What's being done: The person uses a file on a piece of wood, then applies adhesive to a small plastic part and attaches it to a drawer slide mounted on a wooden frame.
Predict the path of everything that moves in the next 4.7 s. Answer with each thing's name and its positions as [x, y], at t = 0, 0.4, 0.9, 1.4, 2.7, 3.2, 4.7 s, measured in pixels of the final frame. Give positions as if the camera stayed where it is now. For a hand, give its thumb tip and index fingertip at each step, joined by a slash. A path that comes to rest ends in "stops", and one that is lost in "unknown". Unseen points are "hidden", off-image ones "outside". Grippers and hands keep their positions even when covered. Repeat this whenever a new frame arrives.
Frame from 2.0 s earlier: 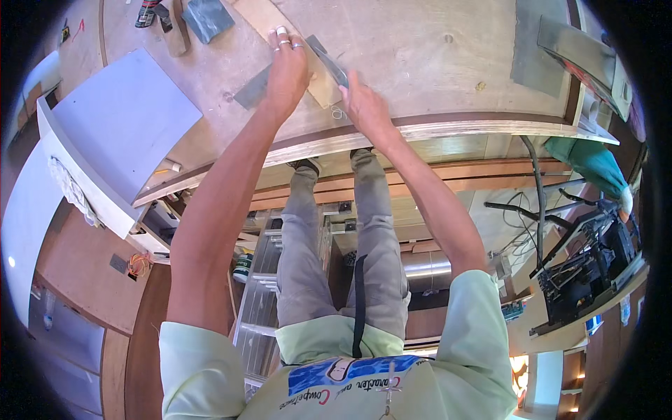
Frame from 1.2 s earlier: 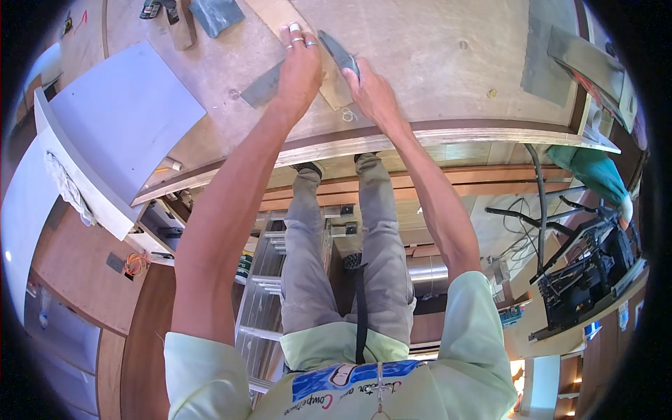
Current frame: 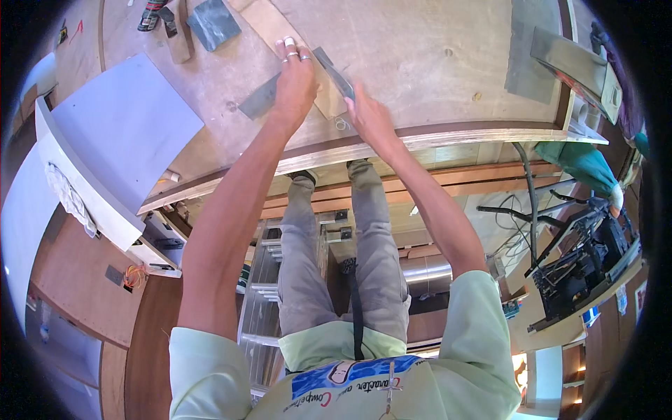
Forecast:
knife with grey taped handle: [342, 83] [382, 83] [409, 85] stops
flat light plywood strip: [288, 45] [294, 52] [293, 46] [285, 39] [302, 56] [313, 52] [328, 58]
long grey laminate strip: [262, 96] [262, 96] [262, 96] [262, 96] [262, 96] [286, 80] [202, 262]
left hand: [316, 81]/[300, 47] [317, 79]/[302, 46] [312, 68]/[303, 47] [308, 70]/[301, 47] [312, 68]/[304, 47] [286, 91]/[273, 77] [213, 245]/[216, 241]
right hand: [347, 100]/[354, 88] [383, 101]/[393, 98] [328, 68]/[336, 51] [332, 58]/[336, 50] [327, 94]/[343, 68] [334, 88]/[362, 50] [197, 236]/[204, 238]

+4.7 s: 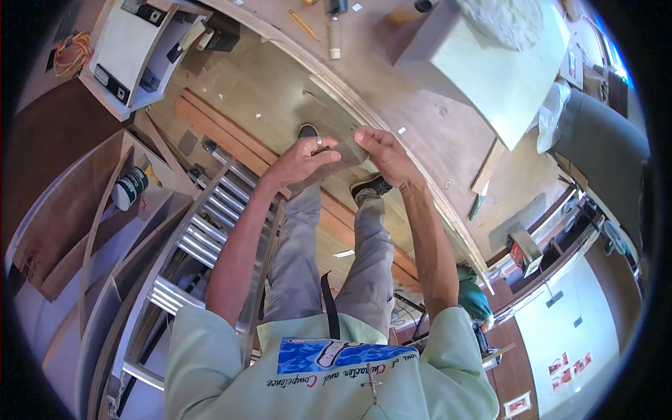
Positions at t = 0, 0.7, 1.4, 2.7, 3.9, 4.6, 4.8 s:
long grey laminate strip: [334, 162] [272, 140] [254, 136] [353, 72] [358, 68] stops
small grey laminate piece: hidden hidden [252, 113] [382, 80] [273, 104] [227, 62] [208, 46]
left hand: [338, 156]/[338, 157] [272, 129]/[277, 131] [252, 122]/[259, 118] [336, 60]/[335, 55] [251, 93]/[263, 98] [214, 74]/[226, 77] [196, 56]/[205, 60]
right hand: [356, 136]/[349, 143] [284, 99]/[283, 107] [249, 107]/[253, 100] [360, 81]/[381, 69] [290, 93]/[290, 88] [240, 46]/[236, 56] [219, 33]/[217, 42]

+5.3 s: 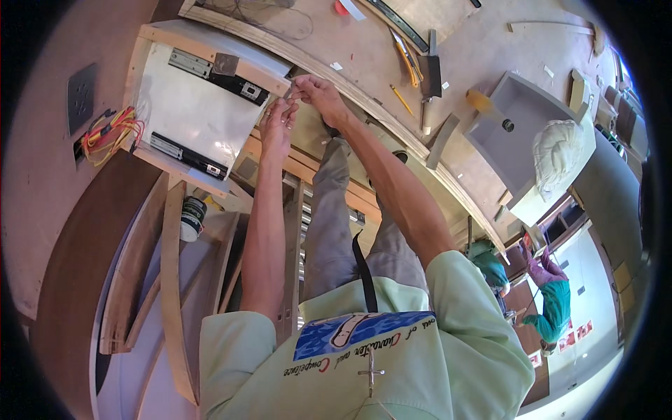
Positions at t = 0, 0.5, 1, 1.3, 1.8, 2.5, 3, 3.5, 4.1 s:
right hand: [298, 79]/[292, 82] [295, 80]/[285, 83] [294, 80]/[285, 81] [291, 80]/[285, 84] [290, 80]/[284, 85] [304, 75]/[298, 79] [311, 69]/[303, 74] stops

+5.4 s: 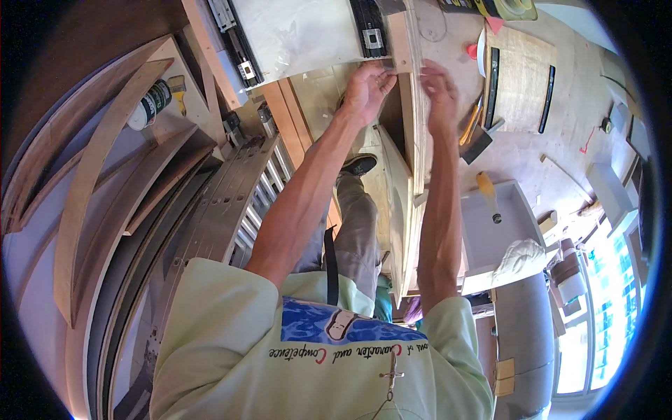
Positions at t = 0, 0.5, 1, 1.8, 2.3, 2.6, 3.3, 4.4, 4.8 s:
yellow pencil: [439, 141] [439, 141] [439, 141] [445, 117] [415, 57] [414, 53] [414, 53] [394, 109] [393, 102]
left hand: [381, 66]/[383, 62] [375, 66]/[380, 63] [364, 66]/[368, 64] [362, 64]/[369, 62] [369, 59]/[375, 58] [370, 61]/[373, 59] [368, 63]/[372, 60] [368, 62]/[382, 64] [367, 60]/[382, 60]

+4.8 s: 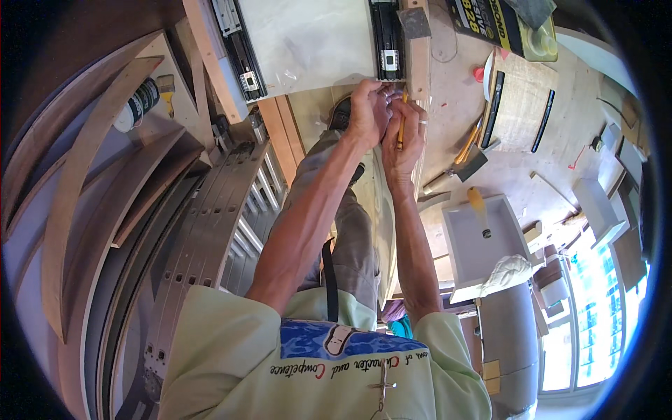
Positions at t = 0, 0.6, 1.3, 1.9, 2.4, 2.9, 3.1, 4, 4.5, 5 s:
small grey laminate piece: [395, 87] [391, 85] [398, 92] [418, 197] [424, 253] [411, 269] [415, 286] [417, 270] [426, 243] [426, 241]
yellow pencil: [401, 126] [402, 124] [428, 194] [459, 345] hidden hidden hidden hidden hidden hidden
left hand: [379, 81]/[392, 81] [373, 79]/[392, 83] [389, 94]/[379, 85] [413, 197]/[412, 185] [425, 254]/[428, 245] [418, 267]/[418, 263] [423, 285]/[423, 281] [420, 267]/[417, 263] [428, 244]/[425, 239] [429, 242]/[427, 238]
right hand: [401, 113]/[398, 105] [397, 111]/[396, 101] [415, 180]/[412, 175] [445, 308]/[466, 297] outside [456, 394]/[460, 392] [446, 325]/[447, 320] [419, 275]/[417, 271] [420, 255]/[429, 259] [420, 256]/[428, 258]

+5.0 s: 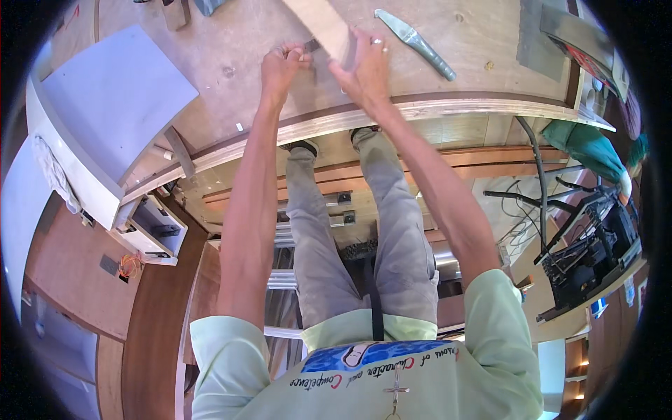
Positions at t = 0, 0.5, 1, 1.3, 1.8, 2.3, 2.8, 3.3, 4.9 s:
flat light plywood strip: [320, 21] [285, 28] [291, 31] [294, 31] stops
small grey laminate piece: [309, 47] [319, 41] stops
left hand: [299, 46]/[302, 48] [286, 48]/[277, 46] [288, 48]/[278, 45] [289, 47]/[279, 45] [292, 47]/[280, 45] [293, 46]/[280, 44] [292, 46]/[278, 44] [291, 47]/[278, 45] [291, 47]/[279, 36]
right hand: [332, 61]/[355, 29] [300, 85]/[323, 53] stops

